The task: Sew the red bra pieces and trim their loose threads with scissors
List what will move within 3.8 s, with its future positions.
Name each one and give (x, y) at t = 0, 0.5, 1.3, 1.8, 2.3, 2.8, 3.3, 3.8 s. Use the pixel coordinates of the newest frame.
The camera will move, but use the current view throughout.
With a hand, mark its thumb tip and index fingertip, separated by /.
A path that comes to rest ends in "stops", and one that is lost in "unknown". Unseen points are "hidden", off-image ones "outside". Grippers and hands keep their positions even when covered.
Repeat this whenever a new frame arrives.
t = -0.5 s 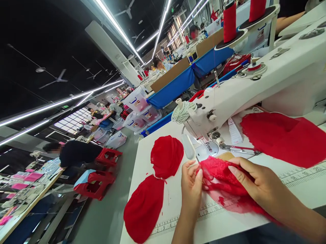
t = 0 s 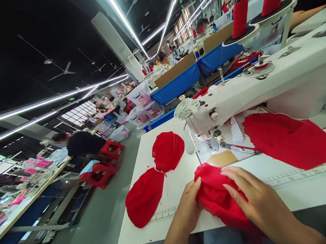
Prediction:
red lace and mesh bra piece: (220, 197) (225, 198) (218, 191) (220, 192) (224, 210) (216, 192) (225, 204) (221, 204)
left hand: (203, 177)/(211, 179) (211, 179)/(218, 191) (205, 174)/(207, 176) (202, 175)/(209, 177) (208, 190)/(211, 185) (197, 176)/(209, 178) (207, 178)/(210, 180) (212, 180)/(215, 180)
right hand: (228, 185)/(220, 177) (235, 177)/(225, 174) (229, 212)/(216, 210) (234, 215)/(227, 210) (221, 185)/(225, 195) (221, 210)/(217, 218) (228, 177)/(224, 179) (235, 194)/(230, 193)

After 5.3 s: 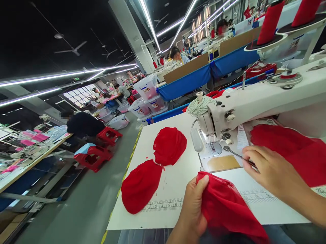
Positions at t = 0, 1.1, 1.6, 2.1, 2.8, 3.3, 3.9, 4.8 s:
red lace and mesh bra piece: (228, 207) (230, 212) (230, 213) (229, 215) (215, 216) (213, 207) (197, 192) (208, 212)
red-handled thread scissors: (242, 158) hidden hidden (238, 186) (249, 167) stops
left hand: (212, 175)/(211, 182) (222, 180)/(224, 189) (223, 181)/(226, 190) (222, 182)/(223, 193) (211, 183)/(207, 200) unknown

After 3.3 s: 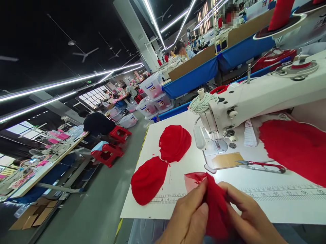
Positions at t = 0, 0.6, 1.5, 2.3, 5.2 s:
red lace and mesh bra piece: (214, 202) (200, 189) (211, 209) (211, 194) hidden
red lace and mesh bra piece: (149, 180) (149, 180) (149, 180) (149, 180) (144, 184)
right hand: (218, 198)/(213, 200) (228, 190)/(221, 177) (224, 180)/(216, 173) (226, 183)/(221, 180) unknown

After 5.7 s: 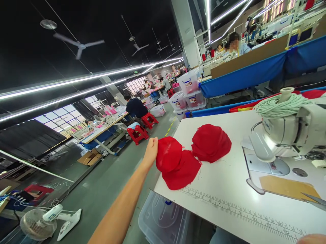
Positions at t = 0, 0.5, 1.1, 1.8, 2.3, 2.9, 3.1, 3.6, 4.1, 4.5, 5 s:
red lace and mesh bra piece: (169, 155) (210, 183) (265, 207) (268, 202) (272, 205) (270, 205) (265, 204) (262, 203) (261, 203) stops
left hand: (160, 136)/(159, 143) (200, 151)/(199, 159) (268, 185)/(257, 188) (271, 180)/(258, 178) (272, 183)/(258, 185) (272, 184)/(253, 182) (269, 181)/(249, 180) (264, 179)/(248, 179) (265, 180)/(247, 179) (260, 177)/(247, 177) (259, 177)/(245, 178)

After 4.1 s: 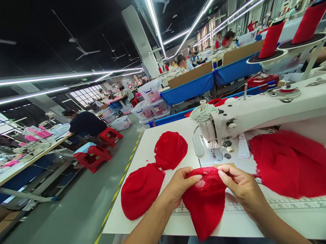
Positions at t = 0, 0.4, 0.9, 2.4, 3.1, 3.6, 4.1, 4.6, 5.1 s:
red lace and mesh bra piece: (205, 199) (205, 199) (205, 199) (208, 194) (212, 197) (212, 198) (209, 200) (208, 203) (209, 189)
left hand: (205, 177)/(197, 180) (203, 175)/(198, 177) (203, 175)/(196, 178) (207, 189)/(207, 188) (213, 192)/(209, 194) (213, 191)/(207, 194) (212, 190)/(211, 193) (208, 177)/(207, 193) (205, 171)/(205, 172)
right hand: (217, 170)/(213, 172) (217, 171)/(212, 170) (221, 170)/(212, 170) (215, 173)/(208, 171) (221, 170)/(213, 173) (222, 175)/(215, 173) (222, 172)/(217, 168) (216, 187)/(214, 189) (219, 173)/(218, 176)

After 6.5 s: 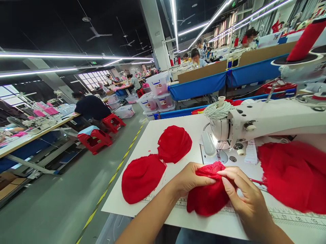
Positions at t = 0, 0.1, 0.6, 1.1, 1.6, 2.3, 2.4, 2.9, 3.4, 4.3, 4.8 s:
red lace and mesh bra piece: (210, 190) (209, 190) (213, 183) (216, 184) (219, 187) (218, 185) (220, 185) (219, 188) (211, 182) stops
left hand: (222, 183)/(215, 182) (221, 182)/(212, 183) (191, 155)/(202, 168) (203, 164)/(208, 171) (213, 170)/(212, 171) (213, 164)/(214, 165) (214, 166)/(215, 167) (216, 179)/(217, 180) (209, 169)/(210, 170) (209, 166)/(208, 166) (195, 155)/(202, 170)
right hand: (225, 179)/(217, 174) (224, 179)/(217, 174) (234, 171)/(230, 172) (236, 170)/(233, 171) (238, 171)/(236, 172) (237, 174)/(233, 171) (239, 175)/(232, 170) (231, 174)/(231, 180) (223, 181)/(228, 194) (224, 179)/(230, 193) (225, 178)/(230, 191)

